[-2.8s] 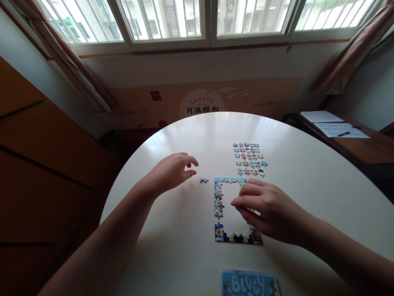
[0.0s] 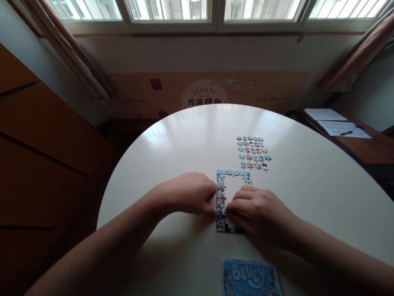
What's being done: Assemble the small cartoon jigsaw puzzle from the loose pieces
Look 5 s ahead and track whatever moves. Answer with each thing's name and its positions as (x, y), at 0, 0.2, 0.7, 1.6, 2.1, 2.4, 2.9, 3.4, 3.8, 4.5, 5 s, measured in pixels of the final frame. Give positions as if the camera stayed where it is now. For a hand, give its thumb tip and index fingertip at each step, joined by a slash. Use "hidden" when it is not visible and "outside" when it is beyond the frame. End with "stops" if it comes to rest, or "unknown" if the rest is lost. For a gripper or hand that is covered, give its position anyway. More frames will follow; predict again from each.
left hand: (215, 215)/(204, 206) (213, 213)/(203, 207) (216, 209)/(203, 207) (217, 208)/(203, 207) (219, 217)/(204, 209) (223, 211)/(204, 208) (222, 211)/(206, 207) (224, 189)/(216, 182) (219, 204)/(228, 173) (220, 206)/(228, 177) (222, 218)/(233, 170)
right hand: (230, 213)/(229, 218) (230, 213)/(229, 217) (231, 215)/(230, 221) (230, 216)/(235, 224) (238, 223)/(233, 226) (235, 237)/(235, 241) (233, 242)/(231, 242) (230, 239)/(227, 240) (226, 233)/(225, 233) (226, 228)/(227, 231) (252, 184)/(250, 186)

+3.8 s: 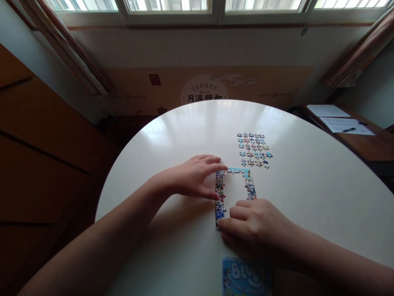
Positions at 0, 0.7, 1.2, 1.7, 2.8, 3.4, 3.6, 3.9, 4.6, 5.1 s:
left hand: (218, 202)/(228, 170) (219, 204)/(228, 175) (222, 216)/(233, 168) (223, 216)/(231, 167) (200, 145)/(198, 139) (205, 149)/(201, 145) (209, 161)/(207, 159) (214, 172)/(219, 173) (208, 161)/(214, 160) (184, 135)/(183, 154)
right hand: (226, 231)/(225, 231) (225, 226)/(227, 229) (252, 181)/(250, 184) (262, 168)/(260, 171) (287, 149)/(289, 129) (288, 147)/(290, 129) (283, 148)/(278, 140) (256, 177)/(249, 174) (270, 157)/(261, 151) (303, 136)/(293, 157)

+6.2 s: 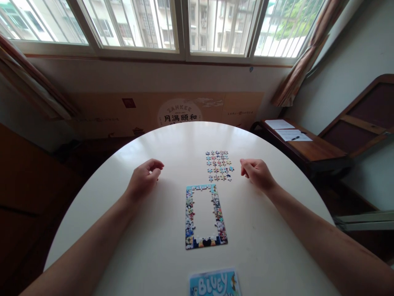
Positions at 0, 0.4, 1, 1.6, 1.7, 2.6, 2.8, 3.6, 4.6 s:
left hand: (159, 171)/(163, 169) (153, 176)/(155, 173) (157, 177)/(159, 176) (154, 172)/(158, 174) (154, 172)/(158, 174) (156, 172)/(161, 174) (157, 172)/(162, 174) (155, 170)/(160, 172) (158, 166)/(161, 167)
right hand: (241, 160)/(244, 176) (235, 167)/(235, 175) (237, 164)/(235, 169) (244, 159)/(239, 154) (244, 159)/(240, 153) (244, 159)/(242, 149) (243, 158)/(243, 148) (243, 157)/(242, 148) (242, 157)/(238, 149)

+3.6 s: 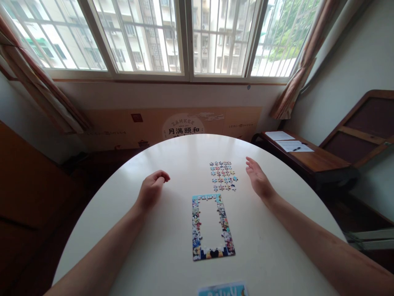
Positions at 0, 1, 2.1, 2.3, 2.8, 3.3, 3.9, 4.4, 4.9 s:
light blue and black puzzle piece: (235, 178) (235, 178) (235, 178) (235, 178) (236, 178) (249, 188) (255, 202) (225, 239) (215, 234)
left hand: (164, 180)/(168, 181) (166, 176)/(169, 177) (167, 177)/(170, 178) (167, 177)/(170, 178) (168, 177)/(171, 178) (170, 178)/(174, 178) (173, 180)/(178, 179) (204, 212)/(196, 216) (206, 241)/(192, 238)
right hand: (247, 167)/(246, 158) (245, 167)/(241, 159) (249, 165)/(243, 159) (246, 167)/(240, 163) (241, 181)/(235, 179) (249, 188)/(249, 187) (254, 201)/(257, 198) (230, 236)/(228, 228) (220, 232)/(216, 230)

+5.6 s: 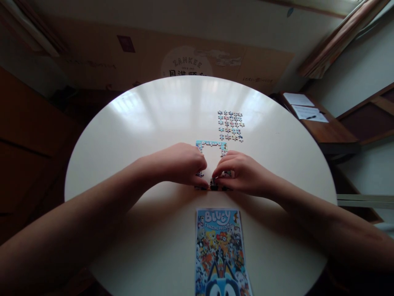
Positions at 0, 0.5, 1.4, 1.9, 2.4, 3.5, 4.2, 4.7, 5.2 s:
blue and white patterned puzzle piece: (238, 131) (238, 131) (238, 131) (238, 131) (238, 131) (238, 131) (250, 134) (255, 140) (252, 140)
left hand: (204, 186)/(190, 178) (205, 186)/(189, 178) (212, 178)/(197, 172) (214, 179)/(199, 174) (198, 126)/(177, 138) (175, 128)/(179, 130) (176, 129)/(181, 131) (178, 131)/(184, 130) (187, 134)/(195, 138)
right hand: (219, 180)/(213, 182) (217, 182)/(214, 185) (239, 151)/(234, 154) (238, 147)/(236, 147) (263, 118)/(260, 109) (248, 133)/(239, 126) (254, 134)/(251, 131) (254, 143)/(256, 142) (251, 143)/(250, 140)

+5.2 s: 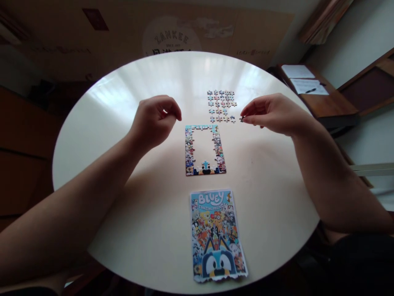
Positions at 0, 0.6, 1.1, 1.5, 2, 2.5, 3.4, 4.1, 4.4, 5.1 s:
blue and white patterned puzzle piece: (242, 119) (209, 150) (210, 154) (210, 156) (212, 153) (209, 150) (198, 171) (196, 166) (203, 143) (202, 144)
left hand: (171, 118)/(179, 122) (203, 152)/(209, 151) (204, 154)/(210, 155) (206, 156)/(212, 156) (207, 154)/(210, 155) (200, 150)/(201, 154) (189, 151)/(189, 157) (191, 148)/(190, 152) (196, 147)/(197, 150) (199, 145)/(200, 148)
right hand: (242, 122)/(241, 119) (212, 150)/(206, 143) (210, 152)/(216, 146) (210, 154)/(222, 146) (211, 153)/(222, 145) (213, 150)/(213, 147) (208, 175)/(205, 178) (203, 164)/(202, 168) (206, 145)/(207, 149) (204, 150)/(204, 154)

